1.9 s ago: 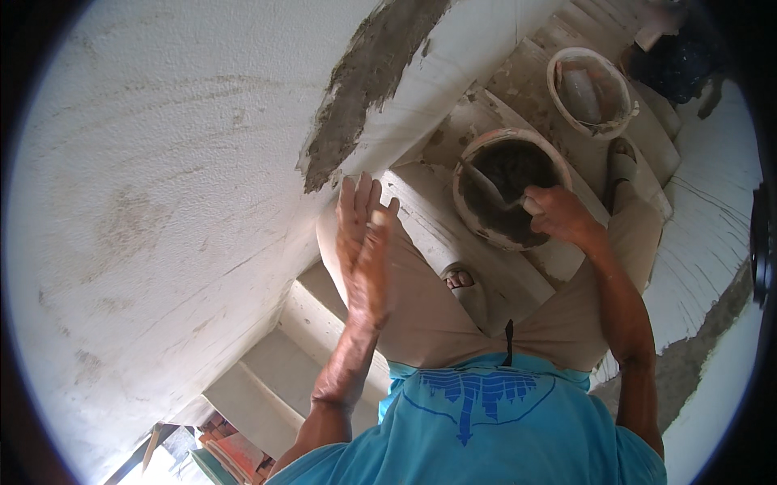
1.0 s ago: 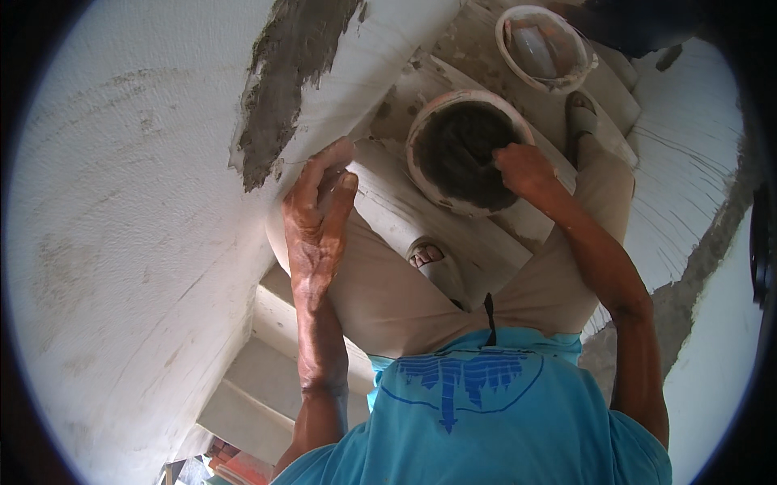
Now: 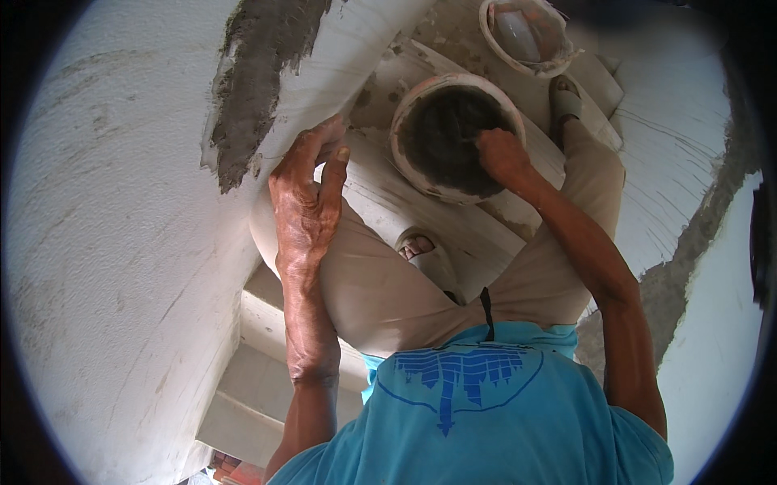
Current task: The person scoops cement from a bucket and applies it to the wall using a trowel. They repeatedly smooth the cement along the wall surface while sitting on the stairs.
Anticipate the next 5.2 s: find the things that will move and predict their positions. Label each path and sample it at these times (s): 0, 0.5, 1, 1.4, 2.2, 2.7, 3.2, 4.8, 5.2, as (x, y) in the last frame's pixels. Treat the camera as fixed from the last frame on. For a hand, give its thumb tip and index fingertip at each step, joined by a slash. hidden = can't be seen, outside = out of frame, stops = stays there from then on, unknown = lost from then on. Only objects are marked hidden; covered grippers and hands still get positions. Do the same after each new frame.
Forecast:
metal trowel with wooden handle: (461, 137) (457, 150) (452, 148) (468, 153) (480, 159) (403, 141) (355, 135) (320, 136) (312, 114)
left hand: (342, 150)/(336, 123) (339, 153)/(332, 127) (334, 160)/(325, 133) (331, 163)/(323, 137) (223, 234)/(199, 195) unknown
right hand: (488, 149)/(486, 148) (480, 160)/(477, 154) (492, 167)/(488, 153) (509, 171)/(505, 157) (518, 181)/(507, 162) (442, 212)/(420, 175) (380, 207)/(370, 184) (341, 196)/(349, 165) (332, 175)/(341, 144)

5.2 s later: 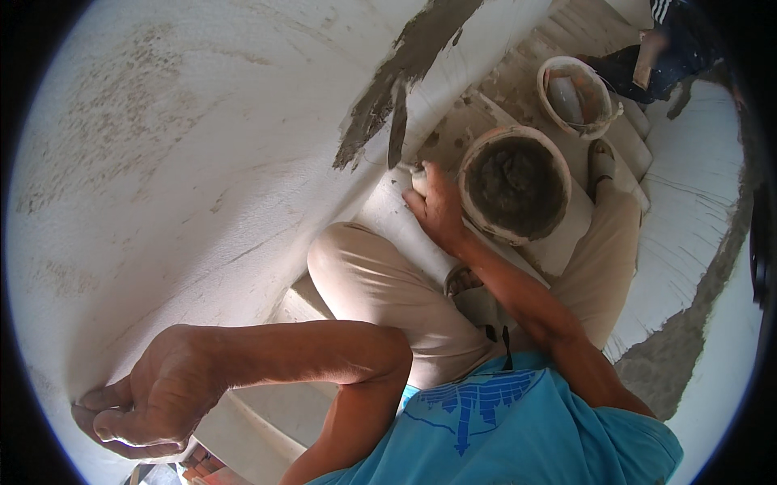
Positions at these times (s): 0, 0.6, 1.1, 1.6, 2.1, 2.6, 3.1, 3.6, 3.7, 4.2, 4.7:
metal trowel with wooden handle: (397, 136) (390, 130) (368, 175) (377, 127) (377, 134) (401, 126) (377, 178) (366, 164) (370, 185) (390, 111) (400, 135)
left hand: (100, 414)/(79, 394) (108, 402)/(87, 384) (108, 397)/(88, 382) (106, 398)/(86, 382) (103, 393)/(83, 379) (99, 386)/(80, 372) (97, 382)/(78, 368) (95, 380)/(76, 367) (95, 379)/(76, 365) (90, 369)/(71, 356) unknown
right hand: (405, 195)/(418, 168) (396, 190)/(408, 164) (392, 220)/(397, 200) (394, 189)/(403, 166) (394, 195)/(402, 170) (409, 186)/(419, 162) (404, 215)/(407, 194) (397, 205)/(400, 183) (403, 216)/(405, 194) (406, 167)/(414, 145) (410, 190)/(418, 169)

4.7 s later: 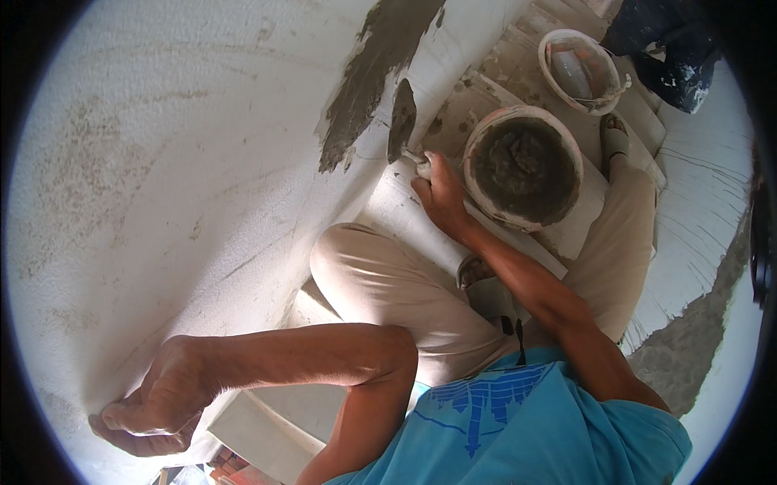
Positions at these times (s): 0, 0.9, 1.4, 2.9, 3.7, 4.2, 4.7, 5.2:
metal trowel with wooden handle: (402, 126) (402, 129) (371, 177) (383, 100) (365, 163) (355, 166) stops
right hand: (417, 181)/(423, 160) (412, 183)/(420, 161) (404, 204)/(405, 182) (404, 157)/(410, 133) (413, 177)/(412, 154) (410, 182)/(407, 163) (405, 184)/(403, 166) (404, 186)/(402, 167)

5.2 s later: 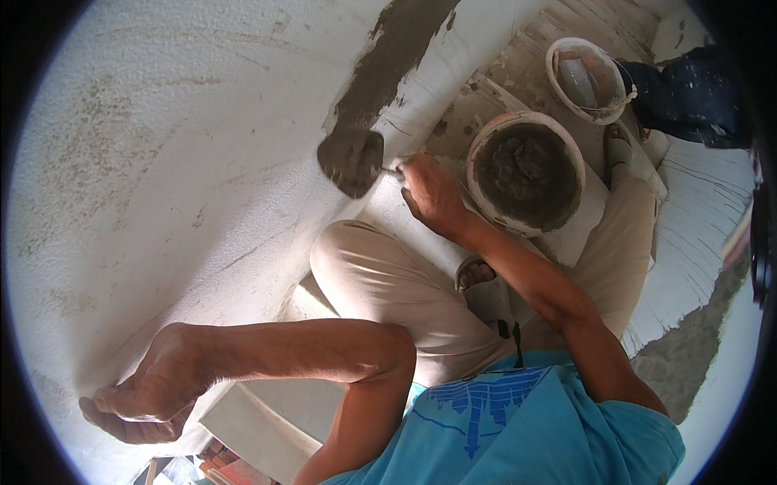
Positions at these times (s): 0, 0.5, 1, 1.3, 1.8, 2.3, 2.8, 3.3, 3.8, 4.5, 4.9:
metal trowel with wooden handle: (356, 164) (353, 172) (418, 125) (421, 95) (380, 151) (381, 138) (373, 126) (379, 123) (414, 121) (418, 46) (412, 77)
right hand: (405, 187)/(404, 167) (406, 190)/(404, 173) (435, 178)/(435, 158) (427, 152)/(433, 130) (419, 174)/(421, 152) (417, 170)/(417, 150) (402, 170)/(404, 148) (405, 169)/(410, 146) (431, 166)/(435, 148) (434, 101)/(438, 85) (434, 127)/(438, 111)

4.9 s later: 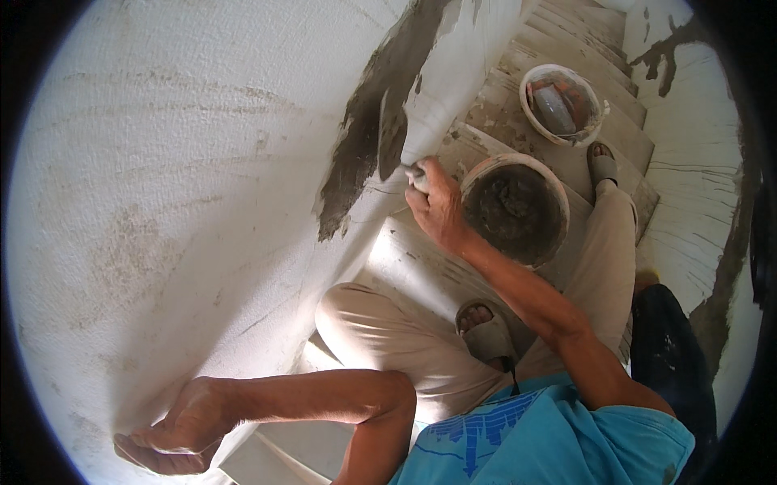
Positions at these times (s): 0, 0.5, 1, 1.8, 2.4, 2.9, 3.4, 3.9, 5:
metal trowel with wooden handle: (391, 142) (384, 180) (380, 192) (430, 211) (530, 216) (509, 207) (510, 199) (507, 195) (512, 204)
left hand: (134, 424)/(115, 423) (130, 419)/(114, 421) (131, 423)/(113, 424) (137, 411)/(124, 412) (145, 419)/(137, 422) (131, 421)/(127, 430) (142, 414)/(143, 423) (142, 407)/(147, 418) (143, 413)/(165, 440)
right hand: (416, 187)/(418, 172) (419, 211)/(419, 194) (415, 217)/(416, 199) (497, 205)/(481, 192) (567, 198)/(555, 189) (553, 196)/(549, 195) (537, 200)/(537, 201) (532, 204)/(534, 204) (550, 199)/(551, 199)

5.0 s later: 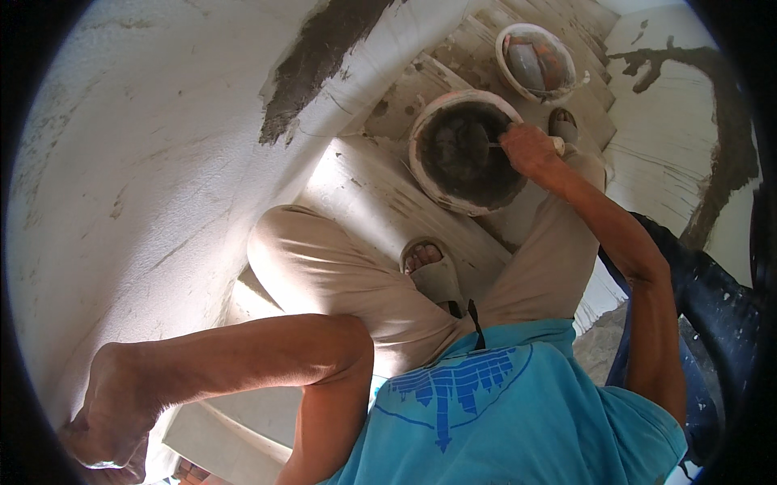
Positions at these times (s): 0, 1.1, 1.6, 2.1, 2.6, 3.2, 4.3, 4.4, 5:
metal trowel with wooden handle: (471, 144) (481, 156) (456, 137) (383, 95) (358, 63) (374, 22) (400, 35) (394, 43) (392, 36)
left hand: (62, 401)/(91, 436) (77, 387)/(75, 405) unknown
right hand: (513, 147)/(514, 147) (530, 156)/(512, 141) (529, 162)/(511, 142) (478, 129)/(457, 101) (469, 76)/(451, 62) (482, 30)/(472, 21) (498, 63)/(473, 46) (492, 69)/(468, 52) (487, 69)/(462, 50)

